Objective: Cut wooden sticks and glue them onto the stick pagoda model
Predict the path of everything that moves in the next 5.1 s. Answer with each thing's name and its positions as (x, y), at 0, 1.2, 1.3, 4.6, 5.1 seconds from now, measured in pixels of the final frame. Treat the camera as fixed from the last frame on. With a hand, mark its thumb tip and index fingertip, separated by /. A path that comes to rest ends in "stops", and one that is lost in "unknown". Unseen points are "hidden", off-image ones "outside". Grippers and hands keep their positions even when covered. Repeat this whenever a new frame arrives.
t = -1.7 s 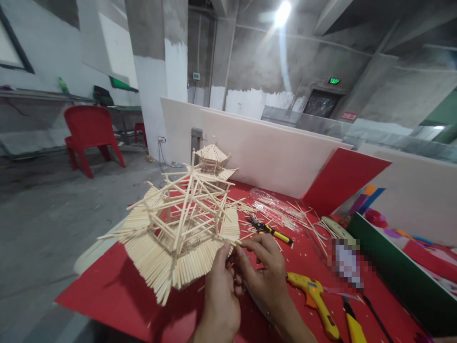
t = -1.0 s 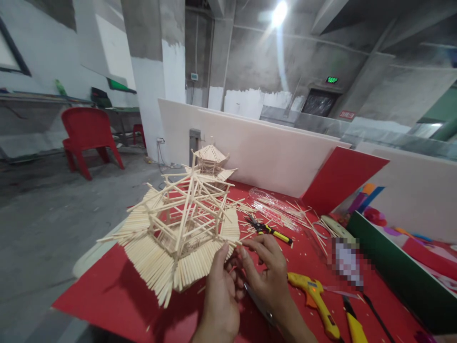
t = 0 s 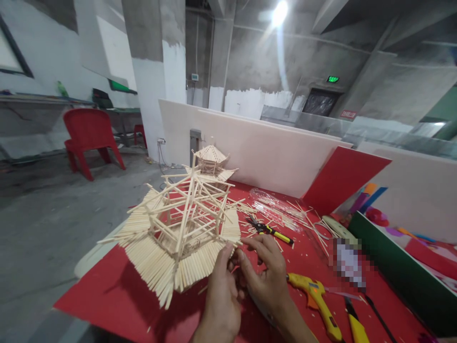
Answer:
left hand: (231, 245)/(236, 254) (131, 308)/(151, 307) (145, 313)/(140, 313) (177, 306)/(162, 286) unknown
right hand: (244, 253)/(241, 242) (227, 306)/(213, 286) (234, 294)/(226, 274) (236, 285)/(231, 263) (215, 312)/(201, 292)

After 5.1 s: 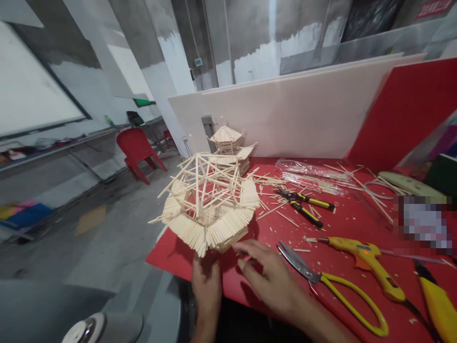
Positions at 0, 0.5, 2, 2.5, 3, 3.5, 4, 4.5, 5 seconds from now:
right hand: (243, 263)/(229, 249) (227, 283)/(230, 289) (206, 254)/(201, 250) (206, 253)/(203, 255) (204, 250)/(199, 245) (205, 253)/(200, 252) (203, 258)/(200, 251) (201, 255)/(198, 247) (230, 292)/(228, 292)

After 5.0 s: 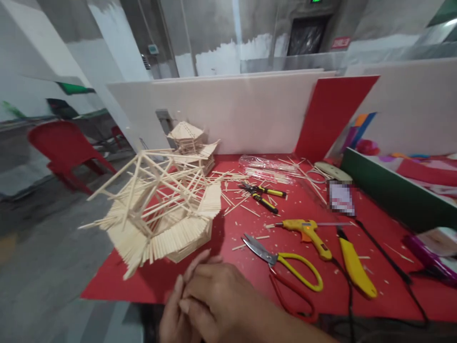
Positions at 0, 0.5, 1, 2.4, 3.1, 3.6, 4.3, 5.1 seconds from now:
longer wooden stick: hidden hidden hidden (234, 232) (228, 239) (226, 226) (230, 227) (230, 227)
short wooden stick: (263, 237) (263, 237) (263, 237) (263, 237) (263, 237) (263, 237) (262, 236) (165, 308)
left hand: (184, 273)/(198, 267) (220, 263)/(217, 265) (218, 259)/(216, 256) (235, 238)/(240, 244) (230, 251)/(230, 263) (230, 236)/(229, 238) (234, 245)/(235, 244) (167, 282)/(181, 304)
right hand: (189, 308)/(187, 309) (291, 205)/(289, 206) (251, 208)/(254, 203) (257, 218)/(255, 224) (260, 260)/(260, 266) (275, 217)/(270, 218) (270, 239)/(267, 243) (185, 318)/(166, 322)

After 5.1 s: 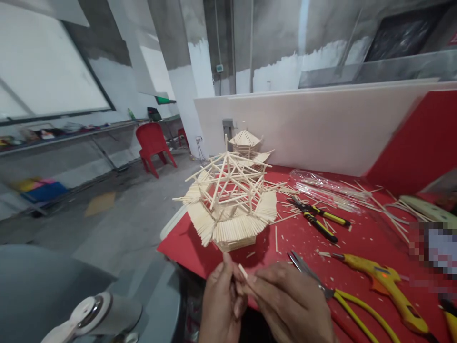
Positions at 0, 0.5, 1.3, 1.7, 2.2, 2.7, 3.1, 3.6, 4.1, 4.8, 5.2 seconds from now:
scissors with red and yellow handles: (334, 294) (334, 294) (334, 294) (334, 294) (328, 291) (333, 291) (315, 265) stops
black and yellow pliers: (317, 216) (317, 216) (317, 216) (317, 216) (317, 216) (317, 216) (317, 216) (312, 209) (352, 253) (323, 267) (330, 270)
short wooden stick: (243, 272) (211, 247) (240, 260) (275, 256) (284, 249) (279, 242) (300, 237) (304, 228) (300, 223) (308, 235) (312, 236)
left hand: (233, 256)/(238, 280) (209, 250)/(212, 253) (242, 261)/(238, 261) (279, 260)/(272, 255) (289, 256)/(281, 254) (283, 248)/(279, 253) (303, 244)/(299, 246) (309, 234)/(302, 235) (303, 228)/(301, 234) (303, 241)/(306, 255) (310, 244)/(311, 254)
right hand: (258, 288)/(248, 282) (222, 253)/(214, 244) (248, 285)/(240, 274) (344, 310)/(339, 294) (358, 328)/(336, 286) (362, 326)/(336, 284) (331, 265)/(329, 261) (319, 210)/(320, 206) (370, 294)/(336, 266) (354, 309)/(325, 253) (365, 325)/(318, 261)

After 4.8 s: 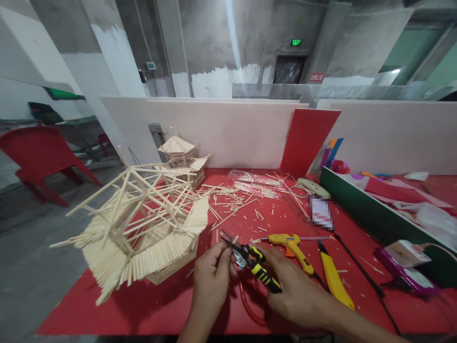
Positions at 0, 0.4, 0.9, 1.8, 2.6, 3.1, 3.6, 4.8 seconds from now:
black and yellow pliers: (253, 263) (256, 265) (258, 268) (265, 262) (262, 213) stops
yellow utility knife: (333, 277) (333, 277) (333, 277) (333, 277) (333, 277) (325, 249) (366, 289) (255, 289)
short wooden stick: (233, 241) (236, 241) (236, 247) (231, 245) (229, 250) (229, 262) (248, 260) (226, 282)
left hand: (231, 248)/(235, 260) (236, 249)/(239, 258) (237, 251)/(241, 263) (233, 246)/(237, 252) (231, 252)/(229, 254) (235, 265)/(233, 266) (256, 266)/(253, 264) (228, 286)/(233, 297)
right hand: (274, 293)/(253, 250) (280, 306)/(246, 261) (279, 311)/(251, 272) (278, 296)/(257, 271) (271, 261)/(268, 253) (311, 259)/(310, 262) (344, 277)/(345, 274) (261, 297)/(247, 272)

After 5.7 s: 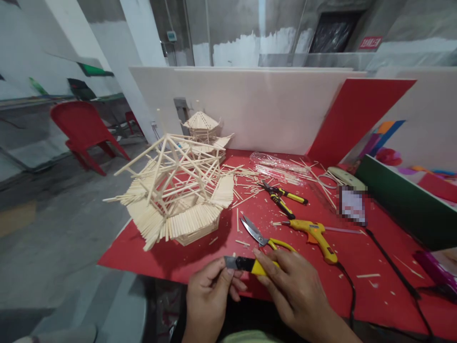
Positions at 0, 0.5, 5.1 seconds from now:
short wooden stick: (232, 259) (231, 257) (149, 238)
left hand: (238, 266)/(241, 276) (236, 262)/(240, 271) (127, 273)/(122, 253)
right hand: (270, 273)/(258, 251) (265, 281)/(252, 257) (158, 245)/(151, 239)

